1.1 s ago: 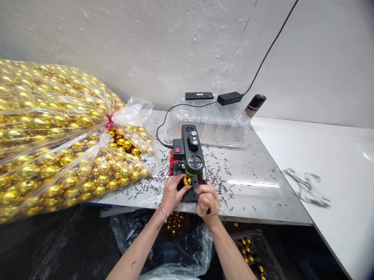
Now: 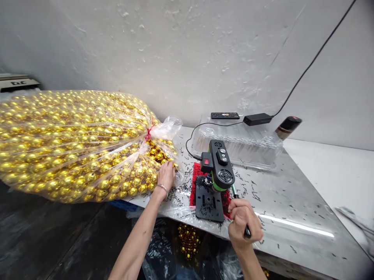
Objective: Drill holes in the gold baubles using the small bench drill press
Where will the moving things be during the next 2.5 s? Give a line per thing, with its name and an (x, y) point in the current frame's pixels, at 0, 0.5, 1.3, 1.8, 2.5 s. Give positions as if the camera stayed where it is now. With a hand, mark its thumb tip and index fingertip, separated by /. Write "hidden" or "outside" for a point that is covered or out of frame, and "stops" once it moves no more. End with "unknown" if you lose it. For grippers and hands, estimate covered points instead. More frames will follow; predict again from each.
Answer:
gold bauble: hidden (169, 170) (208, 196) stops
left hand: (174, 169)/(178, 166) (174, 173)/(172, 165) (209, 200)/(209, 191) (212, 201)/(210, 192) (212, 199)/(210, 192)
right hand: (238, 209)/(232, 222) (236, 210)/(231, 221) (235, 211)/(230, 221) (234, 217)/(226, 221) (237, 213)/(230, 220)

